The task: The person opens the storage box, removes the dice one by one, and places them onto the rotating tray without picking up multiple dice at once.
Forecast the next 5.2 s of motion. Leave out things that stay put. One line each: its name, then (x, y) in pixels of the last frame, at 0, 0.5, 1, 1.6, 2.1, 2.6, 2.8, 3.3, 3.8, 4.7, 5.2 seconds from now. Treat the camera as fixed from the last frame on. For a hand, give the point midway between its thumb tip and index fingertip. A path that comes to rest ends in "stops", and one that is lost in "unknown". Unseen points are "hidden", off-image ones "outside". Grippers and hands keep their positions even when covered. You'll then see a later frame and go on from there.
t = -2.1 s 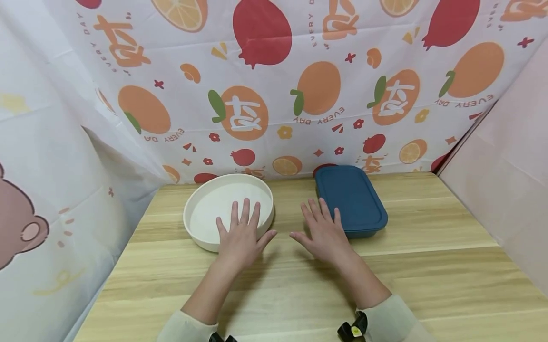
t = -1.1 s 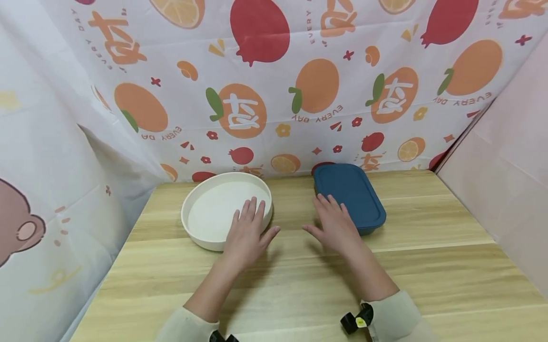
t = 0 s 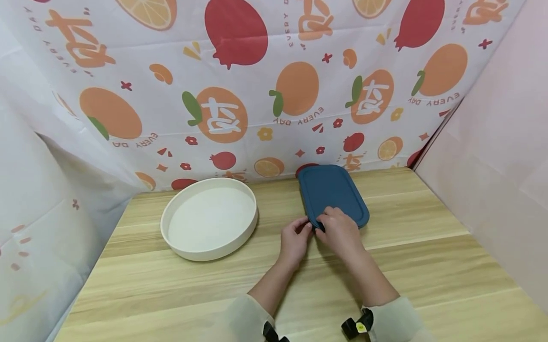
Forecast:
blue box lid: (333, 195) (333, 194) (335, 187) (381, 184) (382, 195) stops
left hand: (296, 221) (297, 220) (303, 223) (312, 232) (311, 232) (312, 232) (311, 232) (309, 234) (213, 237) (168, 254) (168, 256)
right hand: (303, 228) (303, 227) (316, 208) (397, 189) (402, 211) (399, 212) (385, 200) (320, 209) (319, 210) (315, 211) (312, 216)

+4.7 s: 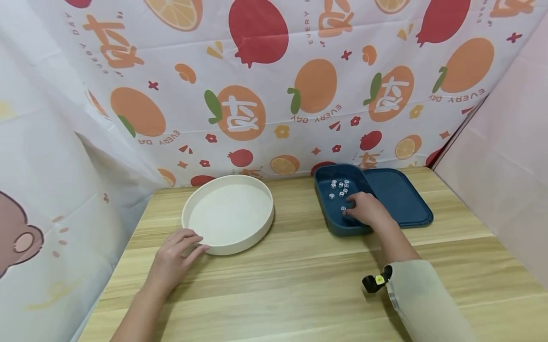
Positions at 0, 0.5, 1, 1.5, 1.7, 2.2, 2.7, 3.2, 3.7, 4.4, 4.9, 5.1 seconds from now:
small white die: (343, 209) (343, 211) (318, 189) (254, 210) (238, 221) (239, 229) stops
right hand: (331, 209) (328, 214) (302, 193) (234, 213) (223, 224) (225, 232) (226, 234) (225, 234) (250, 204) (331, 202) (333, 207) (332, 208)

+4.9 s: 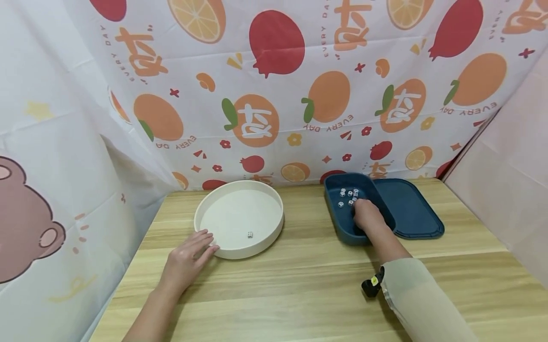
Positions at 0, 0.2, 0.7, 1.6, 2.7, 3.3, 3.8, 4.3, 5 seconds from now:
small white die: hidden hidden hidden hidden (289, 195) (250, 221) (250, 228) stops
right hand: (342, 215) (341, 215) (334, 217) (334, 218) (273, 198) (235, 224) (237, 230) (235, 228) (276, 194)

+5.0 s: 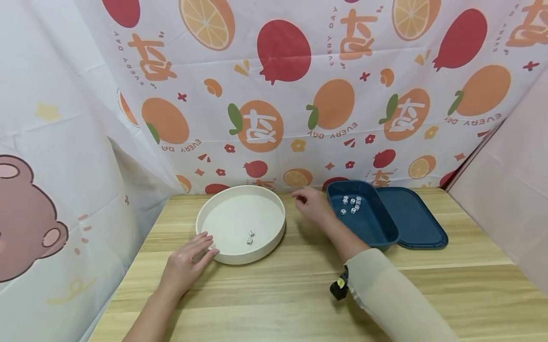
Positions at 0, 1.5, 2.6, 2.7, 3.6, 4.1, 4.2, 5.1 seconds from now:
small white die: (343, 211) (343, 212) (341, 200) (342, 197) (279, 205) (261, 220) (261, 221) (259, 230)
right hand: (279, 199) (327, 215) (326, 202) (325, 198) (263, 206) (246, 222) (246, 224) (242, 234)

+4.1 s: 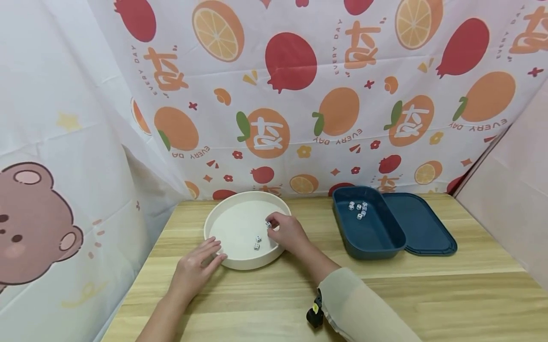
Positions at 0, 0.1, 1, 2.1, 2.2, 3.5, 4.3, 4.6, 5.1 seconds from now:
small white die: (269, 224) (268, 225) (266, 234) (266, 238) stops
right hand: (253, 226) (253, 228) (249, 238) (253, 243) (253, 243) (249, 238) (314, 202) (335, 207) (341, 220)

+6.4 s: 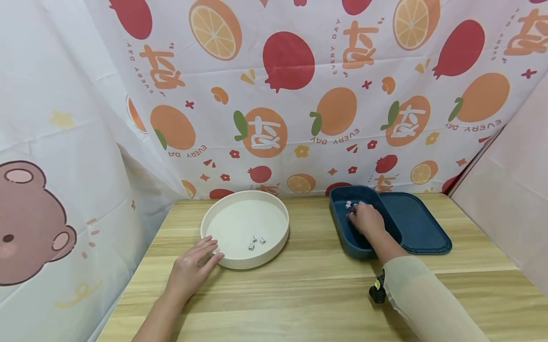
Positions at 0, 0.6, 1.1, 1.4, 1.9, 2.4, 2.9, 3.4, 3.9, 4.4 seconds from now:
small white die: (348, 216) (349, 206) (337, 196) (313, 198) (273, 215) (260, 231) stops
right hand: (337, 218) (336, 207) (322, 199) (298, 199) (257, 217) (244, 234) (246, 235) (246, 235) (246, 232) (261, 212)

